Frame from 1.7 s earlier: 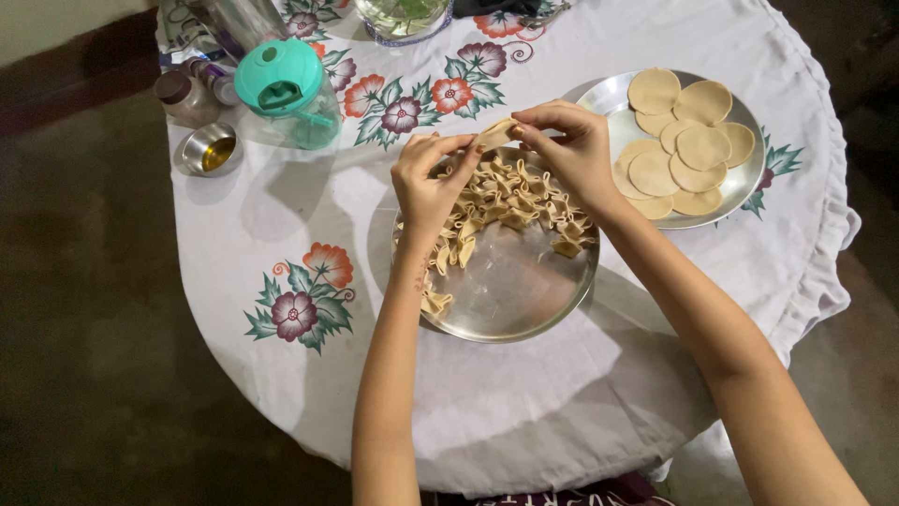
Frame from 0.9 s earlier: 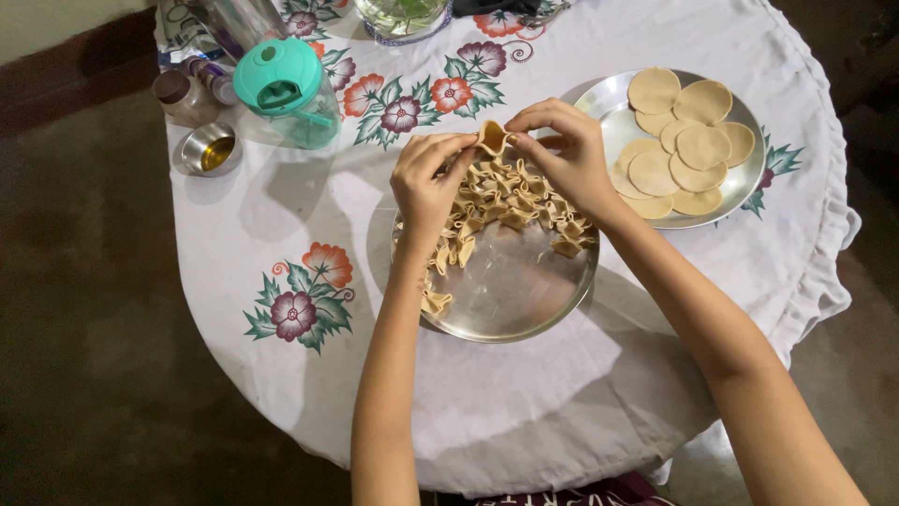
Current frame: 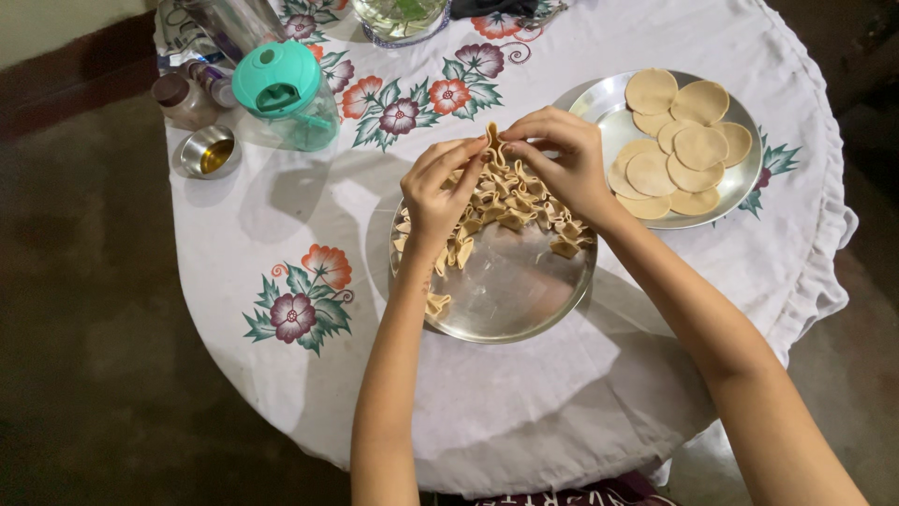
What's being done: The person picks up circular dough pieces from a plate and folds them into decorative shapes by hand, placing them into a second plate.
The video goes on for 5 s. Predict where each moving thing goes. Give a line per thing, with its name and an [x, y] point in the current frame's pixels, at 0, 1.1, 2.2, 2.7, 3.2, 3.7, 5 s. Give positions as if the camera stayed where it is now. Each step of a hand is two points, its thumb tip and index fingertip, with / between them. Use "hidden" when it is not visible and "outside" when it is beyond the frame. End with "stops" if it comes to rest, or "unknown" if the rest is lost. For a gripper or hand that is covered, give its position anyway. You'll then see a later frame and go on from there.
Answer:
folded dough piece: [493, 143] [495, 150] [494, 153] [491, 154] [467, 194] stops
left hand: [479, 152]/[478, 139] [484, 155]/[483, 136] [479, 157]/[475, 151] [480, 161]/[476, 147] [389, 158]/[451, 101] [384, 160]/[442, 100] [380, 168]/[437, 105]
right hand: [509, 147]/[505, 134] [507, 153]/[505, 143] [504, 153]/[498, 144] [508, 155]/[502, 148] [488, 190]/[483, 176] [480, 197]/[474, 180] [476, 209]/[474, 190]

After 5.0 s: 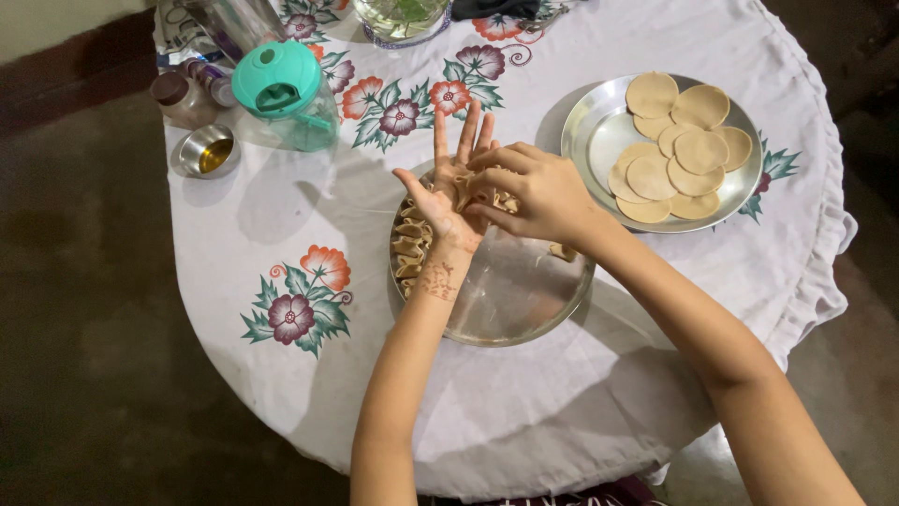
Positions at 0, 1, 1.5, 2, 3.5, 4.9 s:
folded dough piece: [465, 194] [464, 189] [462, 189] [463, 189] [479, 235] [489, 230]
left hand: [382, 167]/[440, 105] [377, 169]/[436, 101] [379, 166]/[440, 99] [379, 166]/[441, 99] [370, 155]/[409, 104] [382, 150]/[416, 109]
right hand: [478, 209]/[477, 191] [484, 201]/[469, 179] [490, 196]/[468, 179] [482, 192]/[469, 184] [489, 242]/[479, 233] [642, 180]/[627, 140]

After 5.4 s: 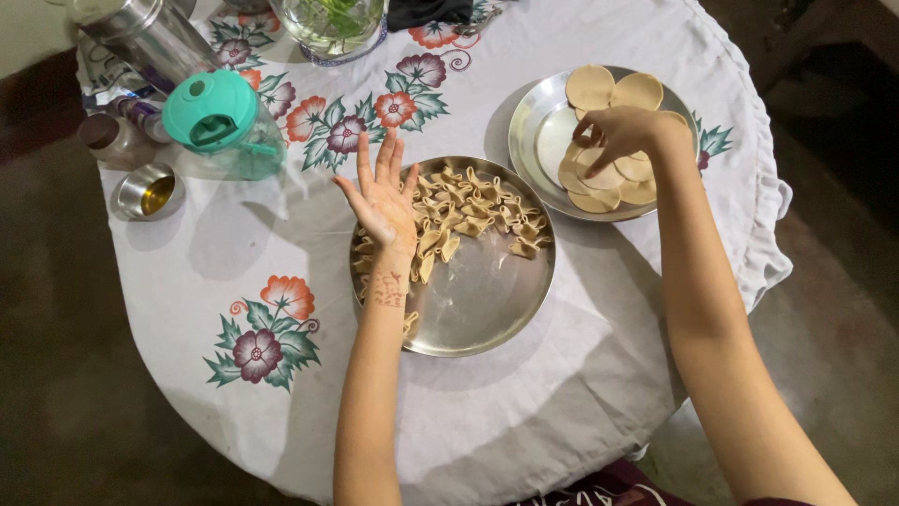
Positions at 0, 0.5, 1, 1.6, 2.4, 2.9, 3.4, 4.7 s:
round dough piece: [598, 169] [599, 167] [598, 169] [488, 271] [485, 311] [473, 303] [468, 287] [439, 165]
small stack of dough discs: [590, 188] [591, 188] [589, 187] [487, 280] [473, 324] stops
left hand: [332, 177]/[363, 133] [334, 177]/[364, 132] [334, 175]/[364, 131] [340, 174]/[369, 131] [345, 171]/[374, 128] [346, 170]/[375, 128] [359, 165]/[382, 127] [424, 161]/[432, 159]
right hand: [590, 177]/[578, 137] [591, 142]/[583, 135] [593, 167]/[589, 149] [515, 257]/[511, 243] [495, 300]/[482, 298] [497, 304]/[500, 302] [469, 294]/[466, 292] [457, 151]/[448, 148]

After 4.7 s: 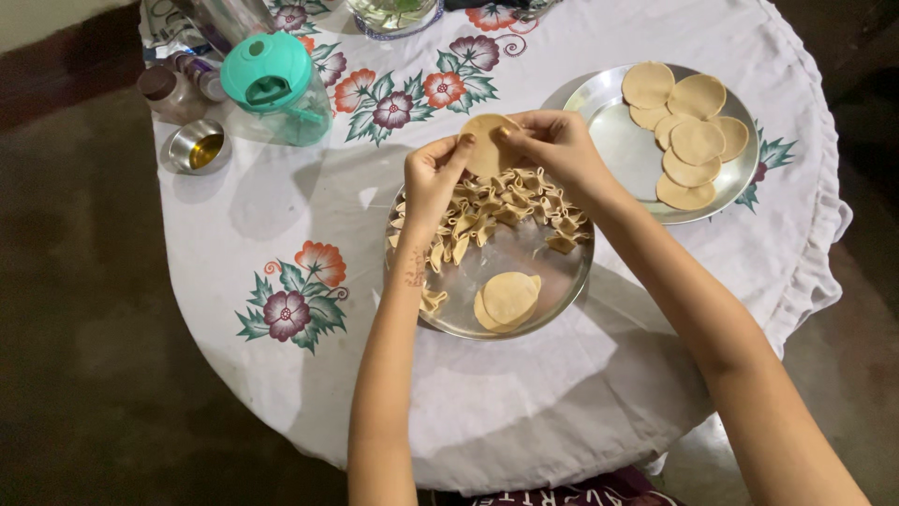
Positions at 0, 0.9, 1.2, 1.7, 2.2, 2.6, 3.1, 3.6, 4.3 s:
left hand: [467, 143]/[474, 141] [493, 170]/[496, 156] [496, 166]/[486, 157] [477, 149]/[466, 149] [486, 154]/[460, 124] [481, 150]/[468, 137] [468, 148]/[459, 138] [457, 153]/[453, 141] [455, 154]/[447, 145]
right hand: [503, 135]/[494, 131] [533, 103]/[510, 121] [512, 126]/[490, 127] [496, 159]/[478, 135] [503, 137]/[484, 131] [504, 134]/[488, 126] [508, 139]/[497, 114] [512, 138]/[506, 129] [502, 141]/[499, 131]

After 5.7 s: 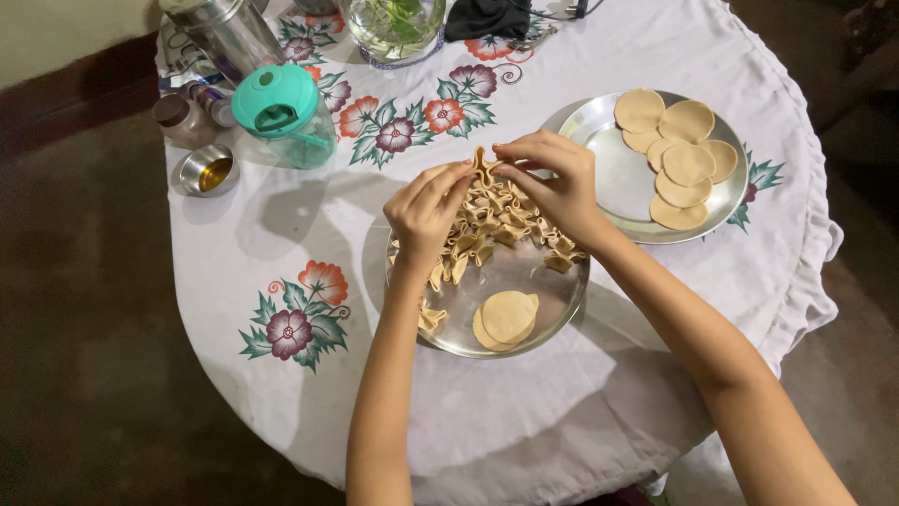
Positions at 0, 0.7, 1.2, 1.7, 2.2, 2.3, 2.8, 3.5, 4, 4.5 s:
left hand: [470, 172]/[463, 161] [461, 174]/[454, 170] [456, 172]/[449, 169] [446, 169]/[439, 167] [449, 170]/[441, 165] [449, 170]/[443, 164] [456, 164]/[448, 158] [463, 167]/[456, 159] [469, 172]/[469, 157] [468, 172]/[464, 149]
right hand: [499, 169]/[496, 148] [508, 173]/[489, 168] [491, 178]/[492, 160] [482, 186]/[480, 171] [489, 181]/[485, 156] [494, 172]/[489, 150] [506, 164]/[488, 143] [505, 168]/[488, 146] [499, 171]/[493, 153] [498, 174]/[504, 169]

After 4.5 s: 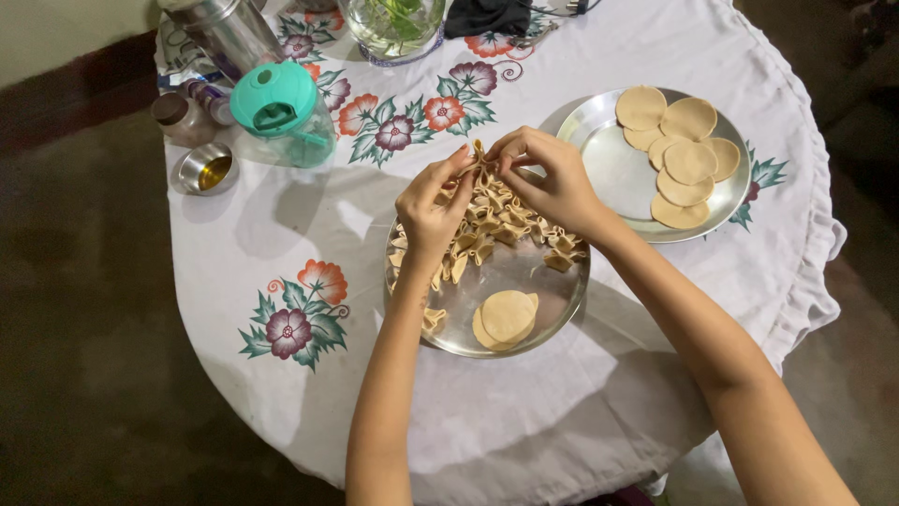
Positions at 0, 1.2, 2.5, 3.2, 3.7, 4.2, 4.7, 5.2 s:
round dough piece: [482, 162] [486, 159] [463, 212] [464, 211] [470, 215] [467, 214] stops
left hand: [469, 169]/[464, 146] [474, 168]/[459, 137] [391, 187]/[444, 132] [397, 192]/[450, 139] [394, 194]/[445, 138] [391, 199]/[439, 143] [388, 199]/[437, 138] [390, 195]/[440, 135]
right hand: [499, 171]/[505, 166] [496, 173]/[488, 155] [479, 212]/[473, 198] [488, 220]/[468, 201] [485, 208]/[469, 194] [476, 234]/[467, 196] [480, 227]/[473, 202] [479, 218]/[476, 208]

